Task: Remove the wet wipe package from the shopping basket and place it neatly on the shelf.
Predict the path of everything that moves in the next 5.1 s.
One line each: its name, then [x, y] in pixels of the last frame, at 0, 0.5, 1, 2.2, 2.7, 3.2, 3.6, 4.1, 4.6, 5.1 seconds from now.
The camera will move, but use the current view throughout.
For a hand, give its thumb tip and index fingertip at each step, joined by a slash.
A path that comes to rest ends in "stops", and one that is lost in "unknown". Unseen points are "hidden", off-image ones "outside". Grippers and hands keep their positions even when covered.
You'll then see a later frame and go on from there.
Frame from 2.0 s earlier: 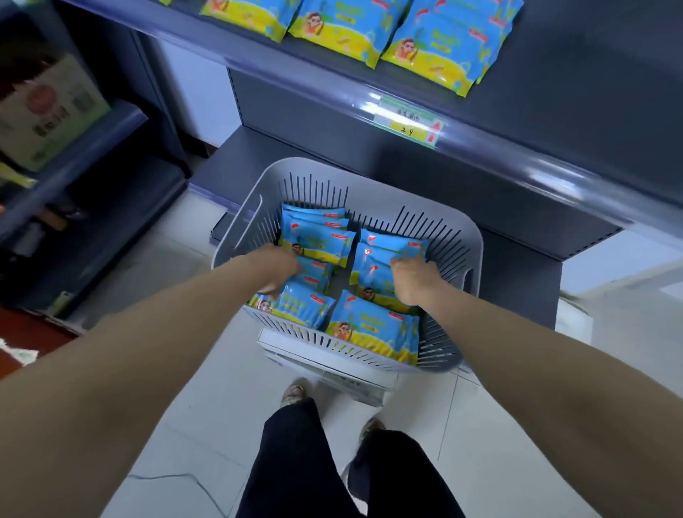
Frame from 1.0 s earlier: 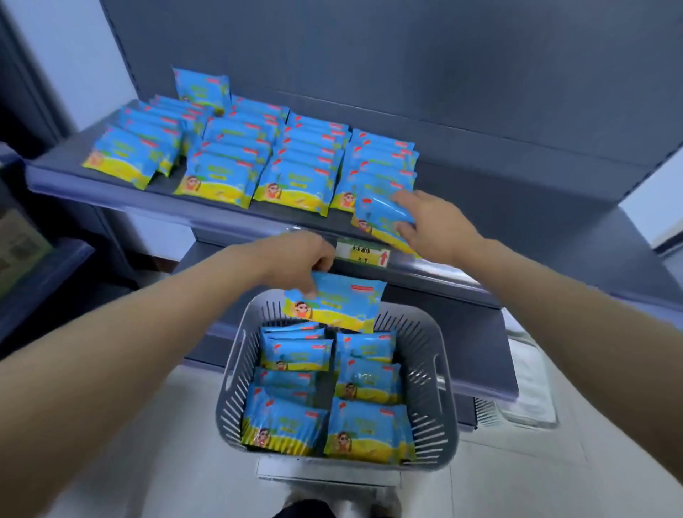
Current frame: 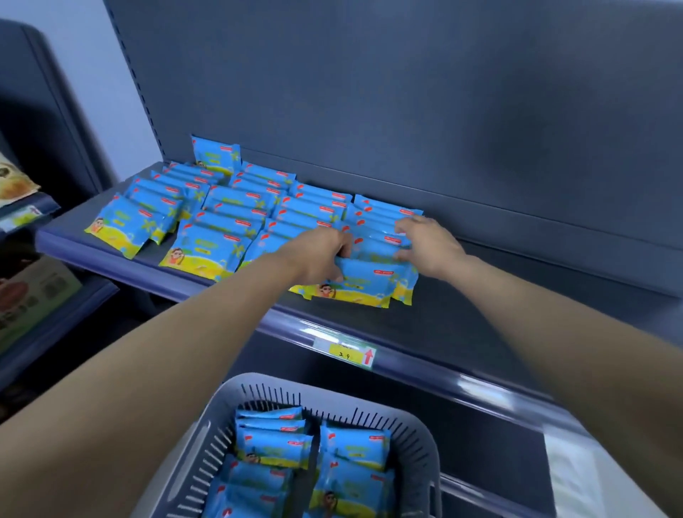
blue and yellow wet wipe pack: [274, 448] [274, 448] [274, 448] [276, 457] [389, 378] [483, 292] [471, 260] [472, 250] [463, 246] [463, 246]
blue and yellow wet wipe pack: [352, 486] [352, 486] [352, 486] [348, 497] [473, 332] [490, 245] [475, 228] [500, 234] hidden hidden
left hand: [338, 280]/[338, 260] [355, 268]/[359, 237] [309, 371]/[311, 344] [263, 449]/[265, 439] [367, 377]/[366, 359] [468, 281]/[469, 273] [464, 248]/[463, 234] [468, 232]/[468, 215] [487, 220]/[493, 192] [327, 401]/[329, 368]
right hand: [395, 254]/[398, 230] [409, 250]/[408, 225] [371, 350]/[370, 316] [367, 496]/[360, 473] [490, 314]/[471, 307] [500, 235]/[486, 226] [496, 217]/[480, 213] [521, 212]/[513, 208] [520, 205]/[522, 180] [387, 376]/[386, 345]

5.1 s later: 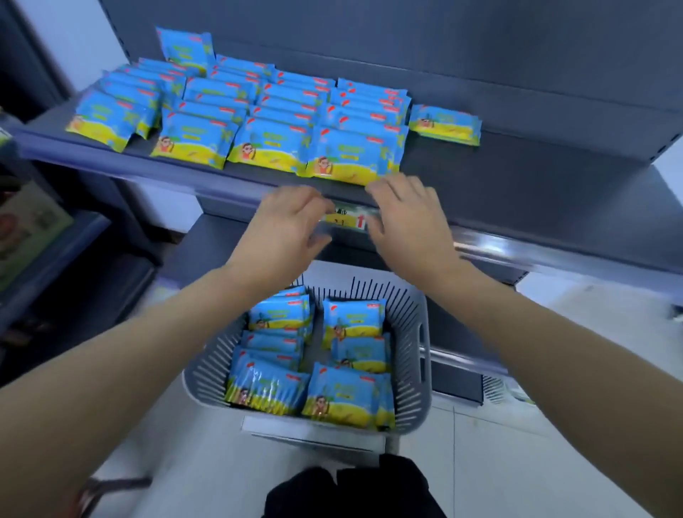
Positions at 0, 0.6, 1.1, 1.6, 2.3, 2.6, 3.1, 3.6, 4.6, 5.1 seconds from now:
blue and yellow wet wipe pack: [280, 313] [280, 313] [284, 328] [354, 229] [448, 152] [442, 152] stops
blue and yellow wet wipe pack: [353, 318] [353, 318] [347, 332] [427, 198] [449, 127] [447, 121] [452, 125] stops
left hand: [322, 238]/[322, 210] [269, 317]/[272, 295] [266, 317]/[271, 309] [335, 234]/[326, 224] [438, 140]/[438, 131] [445, 138]/[441, 127] [444, 125]/[445, 104] [443, 56]/[451, 11] [263, 375]/[275, 348] [254, 386]/[263, 369]
right hand: [373, 211]/[372, 188] [361, 322]/[351, 299] [369, 322]/[357, 309] [458, 188]/[443, 181] [465, 128]/[469, 117] [457, 121]/[461, 109] [486, 90]/[488, 85] [482, 41]/[492, 13] [338, 394]/[337, 365] [347, 398]/[350, 384]

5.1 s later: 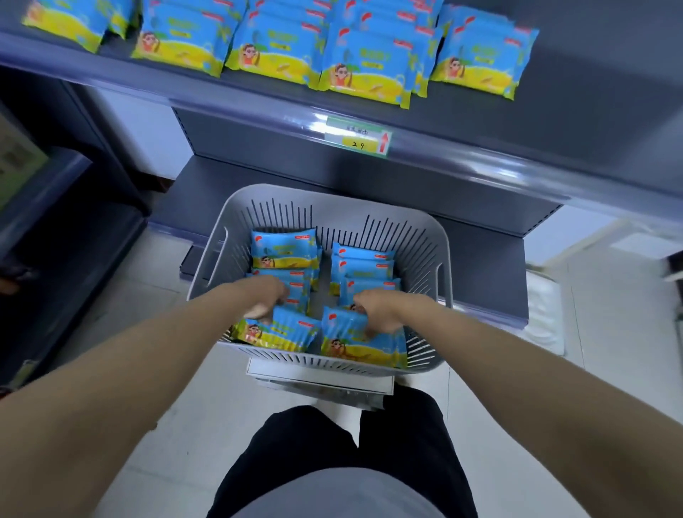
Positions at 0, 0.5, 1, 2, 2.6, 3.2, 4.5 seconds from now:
blue and yellow wet wipe pack: [277, 328] [365, 170] [467, 72] [486, 79] [484, 66] [484, 66] hidden
blue and yellow wet wipe pack: [360, 336] [482, 139] [509, 76] [496, 49] [496, 49] [496, 49] hidden
blue and yellow wet wipe pack: hidden [273, 322] [273, 322] [273, 322] [273, 322] [273, 322] [397, 185]
blue and yellow wet wipe pack: hidden [368, 338] [368, 338] [368, 338] [368, 338] [368, 338] [505, 90]
left hand: [264, 323]/[274, 307] [344, 173]/[341, 147] [436, 81]/[435, 53] [480, 60]/[484, 27] [453, 7]/outside [274, 289]/[285, 259] [375, 176]/[370, 156]
right hand: [364, 335]/[367, 321] [496, 136]/[509, 112] [519, 69]/[527, 49] [546, 18]/outside outside [360, 286]/[357, 270] [508, 90]/[513, 57]

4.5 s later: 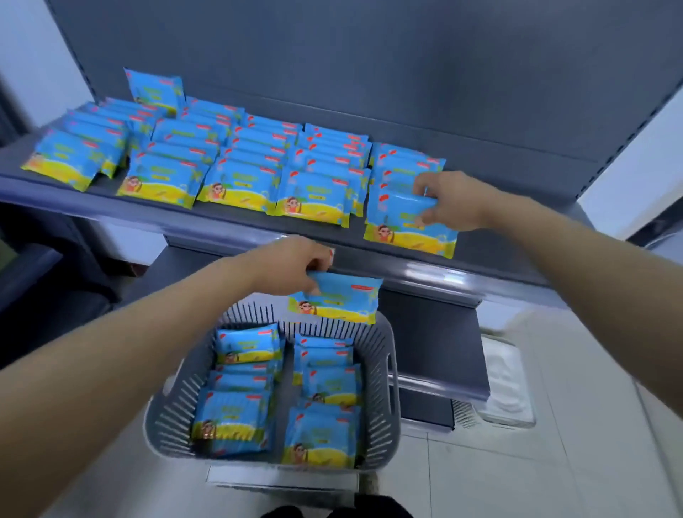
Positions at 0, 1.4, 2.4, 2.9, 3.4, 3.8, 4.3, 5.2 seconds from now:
blue and yellow wet wipe pack: [336, 297] [402, 209] [402, 215] stops
blue and yellow wet wipe pack: [412, 223] [412, 184] [412, 184] [412, 184] [412, 184] [412, 184] hidden hidden
blue and yellow wet wipe pack: [228, 415] [228, 415] [228, 415] [228, 415] [246, 397] [308, 297] [485, 206] [474, 181]
blue and yellow wet wipe pack: [319, 439] [319, 439] [319, 439] [319, 439] [320, 418] [387, 288] [513, 174] [498, 168]
left hand: [318, 291]/[312, 277] [394, 188]/[391, 162] [247, 368]/[254, 336] [222, 403]/[235, 380] [240, 392]/[248, 373] [298, 291]/[299, 275] [471, 204]/[472, 185] [477, 167]/[477, 154]
right hand: [415, 222]/[416, 198] [431, 170]/[424, 156] [304, 360]/[305, 342] [323, 438]/[322, 406] [329, 413]/[332, 400] [394, 281]/[391, 271] [517, 169]/[513, 158] [513, 135]/[502, 133]

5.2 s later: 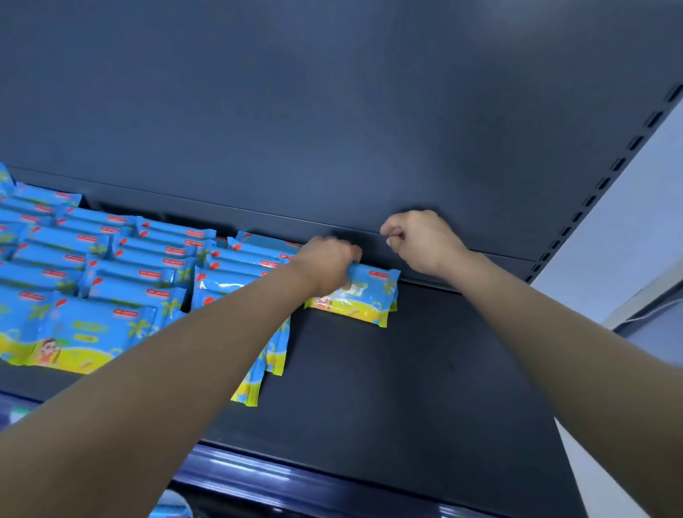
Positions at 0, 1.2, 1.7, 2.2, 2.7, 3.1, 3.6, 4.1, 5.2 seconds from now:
blue and yellow wet wipe pack: outside outside outside outside outside outside [260, 450] [349, 360] [371, 316]
blue and yellow wet wipe pack: outside outside outside outside outside outside [356, 343] [358, 293] [369, 280]
left hand: [351, 277]/[355, 257] outside outside outside outside outside [218, 461]/[207, 431] [334, 355]/[336, 331] [128, 346]/[125, 302]
right hand: [392, 237]/[384, 231] outside outside outside outside outside [350, 339]/[355, 306] [364, 293]/[366, 280] [172, 306]/[179, 264]

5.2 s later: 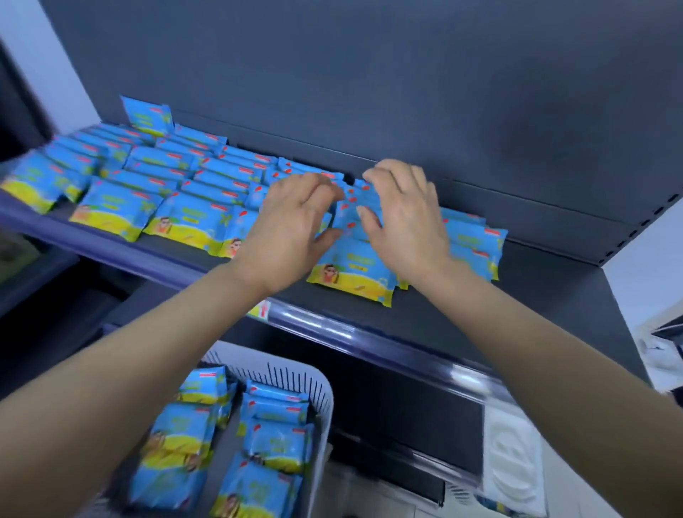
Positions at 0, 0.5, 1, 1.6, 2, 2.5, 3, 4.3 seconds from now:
blue and yellow wet wipe pack: [203, 385] [203, 385] [203, 385] [198, 394] [202, 397] [322, 334] [443, 310] [428, 280]
blue and yellow wet wipe pack: [275, 445] [275, 445] [275, 445] [262, 443] [259, 420] [415, 312] [469, 279] [468, 244]
left hand: [335, 232]/[334, 201] [157, 343]/[154, 304] [166, 416]/[177, 379] [174, 392]/[184, 377] [172, 395]/[179, 380] [289, 338]/[287, 318] [429, 310]/[425, 296] [323, 236]/[325, 201]
right hand: [364, 208]/[368, 178] [193, 335]/[199, 302] [241, 436]/[243, 409] [272, 443]/[277, 415] [270, 418]/[267, 405] [410, 300]/[410, 284] [470, 283]/[488, 265] [363, 204]/[371, 171]

